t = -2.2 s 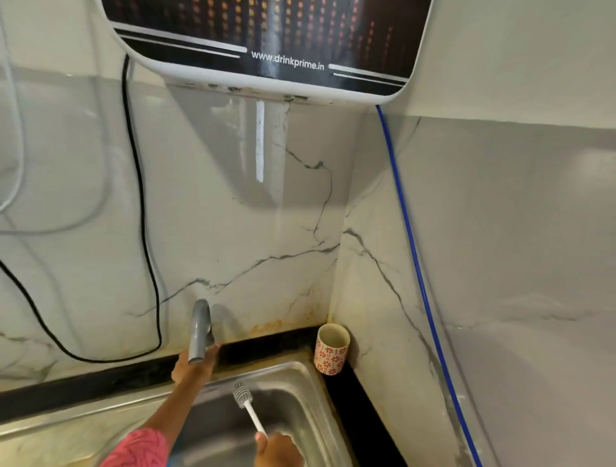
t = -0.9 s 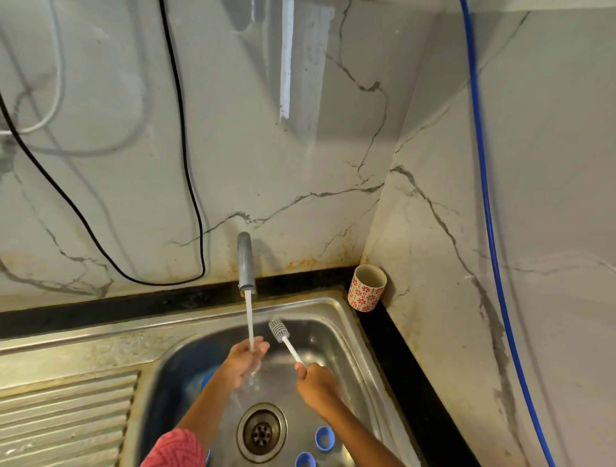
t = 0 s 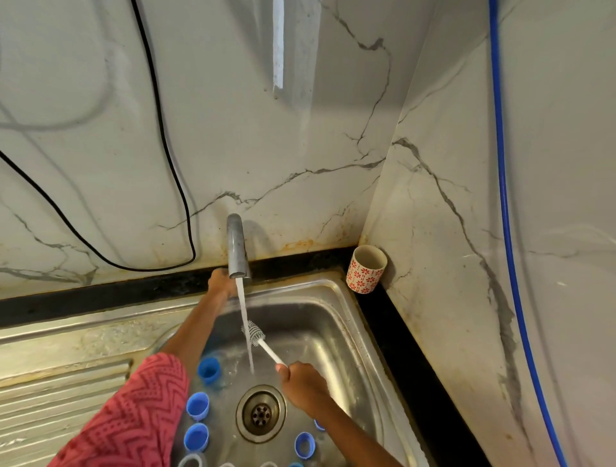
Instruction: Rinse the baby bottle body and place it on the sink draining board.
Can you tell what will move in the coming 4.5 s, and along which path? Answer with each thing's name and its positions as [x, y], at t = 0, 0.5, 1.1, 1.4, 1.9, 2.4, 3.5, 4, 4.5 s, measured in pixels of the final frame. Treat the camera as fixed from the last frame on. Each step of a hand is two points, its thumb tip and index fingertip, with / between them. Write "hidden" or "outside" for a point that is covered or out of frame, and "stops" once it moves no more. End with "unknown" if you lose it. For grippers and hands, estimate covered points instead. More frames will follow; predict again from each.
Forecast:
white and grey bottle brush: [289, 371] [293, 379] [281, 377] [273, 392] [273, 429] [281, 390] [282, 393] [308, 398] [293, 391]
clear bottle nipple: hidden hidden [219, 320] [218, 315] [222, 319] hidden [256, 314] [250, 332] [245, 349]
left hand: [238, 280]/[234, 280] [254, 288]/[244, 288] [215, 311]/[225, 313] [214, 306]/[224, 295] [219, 308]/[243, 306] [237, 307]/[253, 311] [263, 306]/[266, 313] [196, 318]/[200, 317] [241, 338]/[256, 345]
right hand: [281, 360]/[289, 371] [286, 369]/[294, 380] [270, 375]/[279, 368] [265, 387]/[273, 379] [258, 381]/[258, 427] [266, 384]/[276, 390] [271, 376]/[268, 406] [300, 386]/[309, 391] [283, 382]/[295, 382]

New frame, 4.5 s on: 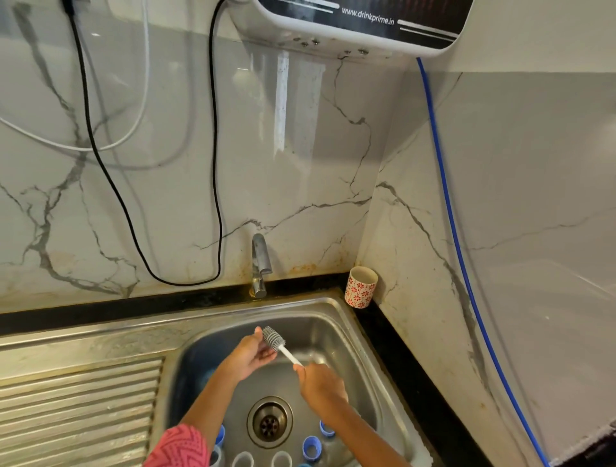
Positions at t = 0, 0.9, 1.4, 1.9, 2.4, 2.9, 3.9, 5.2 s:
white and grey bottle brush: [306, 372] [297, 378] [295, 364] [290, 366] [301, 374] [301, 373] [248, 328] [364, 319]
left hand: [261, 333]/[272, 342] [254, 333]/[253, 333] [246, 295]/[250, 311] [252, 301]/[257, 306] [261, 349]/[267, 343] [270, 331]/[275, 346] [172, 286]/[173, 291] [259, 320]/[267, 316]
right hand: [299, 360]/[307, 367] [291, 367]/[298, 382] [287, 352]/[293, 368] [285, 353]/[289, 371] [296, 361]/[300, 380] [292, 363]/[299, 386] [268, 333]/[263, 343] [354, 312]/[369, 315]

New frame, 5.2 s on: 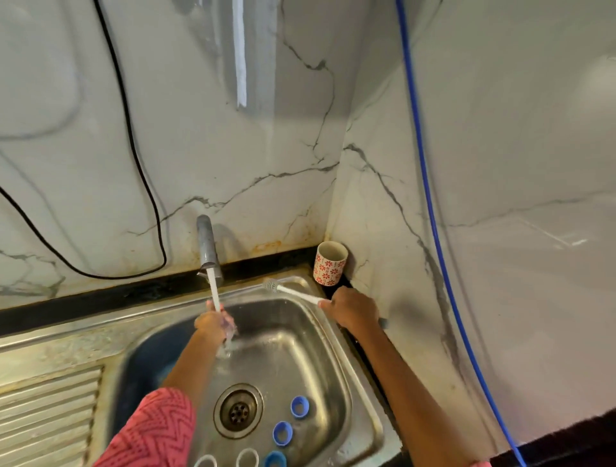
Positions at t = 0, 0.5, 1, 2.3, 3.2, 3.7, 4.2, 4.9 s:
white and grey bottle brush: [332, 305] [367, 255] [367, 248] stops
clear bottle nipple: [226, 325] [228, 323] [229, 321] hidden [220, 369] [239, 374] [226, 376] hidden
right hand: [319, 299]/[337, 299] [367, 256]/[368, 249] [348, 255]/[350, 247] [222, 311]/[211, 320] [227, 365]/[231, 364] [238, 370]/[238, 366] [232, 381]/[232, 365] [274, 439]/[276, 438]

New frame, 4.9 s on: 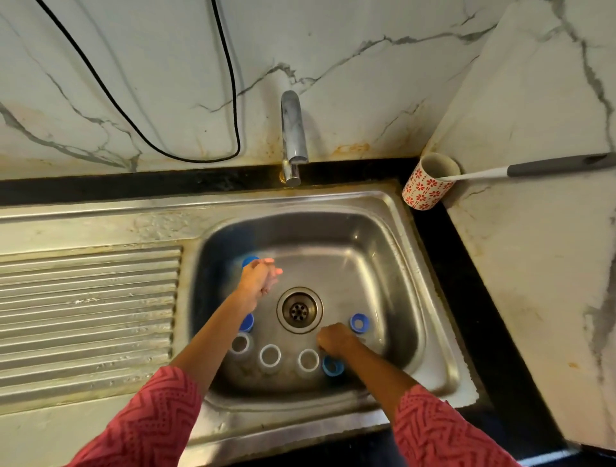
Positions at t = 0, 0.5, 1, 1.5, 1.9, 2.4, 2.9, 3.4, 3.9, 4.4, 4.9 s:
clear bottle nipple: hidden hidden hidden hidden hidden hidden hidden hidden [275, 241] [301, 238] [306, 240]
light blue bottle collar ring: [333, 365] [307, 233] [297, 222] [287, 219] [294, 241] [290, 234] [297, 236] [294, 234] [292, 222] hidden hidden
left hand: [273, 275]/[276, 265] [283, 165]/[277, 182] [289, 170]/[279, 172] [288, 222]/[288, 215] [288, 230]/[288, 239] [279, 219]/[285, 234] [290, 218]/[298, 237] [286, 216]/[292, 227] [272, 238]/[281, 232] [300, 227]/[306, 228] [309, 238]/[315, 236]
right hand: [331, 344]/[332, 343] [310, 235]/[314, 228] [300, 222]/[293, 214] [293, 218]/[293, 228] [299, 235]/[297, 245] [289, 234]/[292, 239] [299, 238]/[298, 232] [293, 217]/[286, 222] [280, 207]/[270, 202] [296, 175]/[305, 182] [292, 168]/[299, 177]

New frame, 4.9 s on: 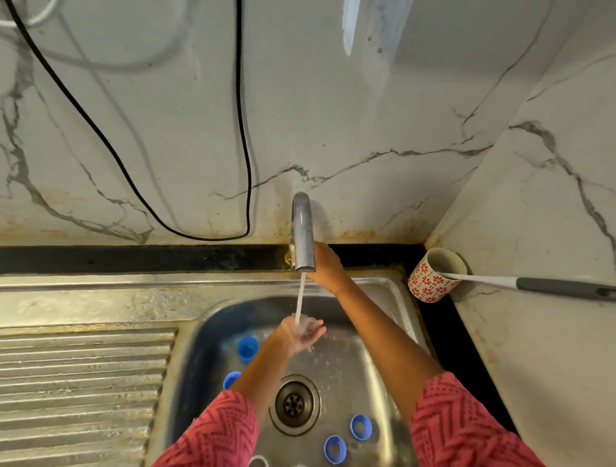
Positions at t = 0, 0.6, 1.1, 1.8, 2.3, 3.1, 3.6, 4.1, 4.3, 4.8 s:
clear bottle nipple: [307, 326] [302, 332] [305, 347] [317, 341] [318, 362] [318, 379] [318, 389] hidden hidden hidden
light blue bottle collar ring: hidden [315, 309] [288, 333] [269, 342] [269, 342] [307, 393] [306, 397] [303, 410] [319, 441] outside
left hand: [311, 325]/[317, 322] [297, 308]/[309, 318] [285, 331]/[300, 337] [258, 335]/[277, 355] [282, 363]/[273, 342] [314, 426]/[304, 374] [327, 400]/[325, 382] [317, 436]/[318, 413] outside/[331, 440] [332, 443]/[328, 440]
right hand: [299, 256]/[305, 264] [306, 313]/[308, 307] [297, 338]/[292, 333] [317, 330]/[319, 336] [323, 341]/[323, 339] [309, 403]/[313, 393] [318, 379]/[314, 384] [347, 416]/[348, 410] [368, 439]/[371, 420] [374, 432]/[374, 418]

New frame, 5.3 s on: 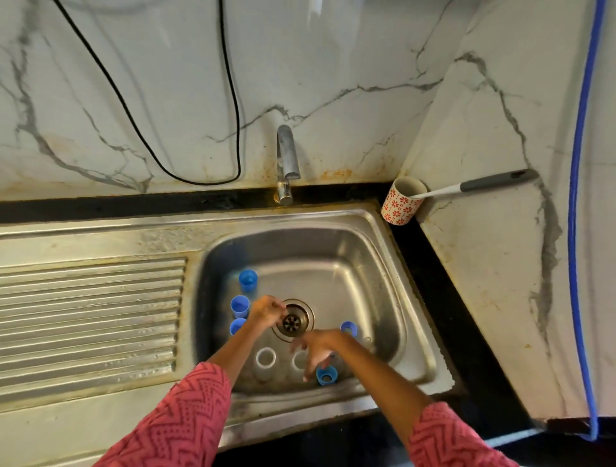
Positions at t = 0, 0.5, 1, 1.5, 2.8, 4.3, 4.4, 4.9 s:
clear baby bottle body: [301, 361] [292, 302] [279, 275] [287, 261] [291, 240] [286, 247] [284, 248] [278, 238]
left hand: [281, 312]/[285, 313] [296, 277]/[294, 291] [275, 248]/[283, 271] [285, 233]/[294, 255] [283, 232]/[296, 232] [284, 236]/[286, 235] [284, 239]/[283, 236] [258, 237]/[278, 246]
right hand: [306, 371]/[293, 347] [296, 273]/[301, 277] [276, 189]/[283, 185] [291, 204]/[290, 202] [284, 235]/[284, 229] [300, 228]/[291, 246] [299, 233]/[288, 249] [274, 228]/[282, 222]

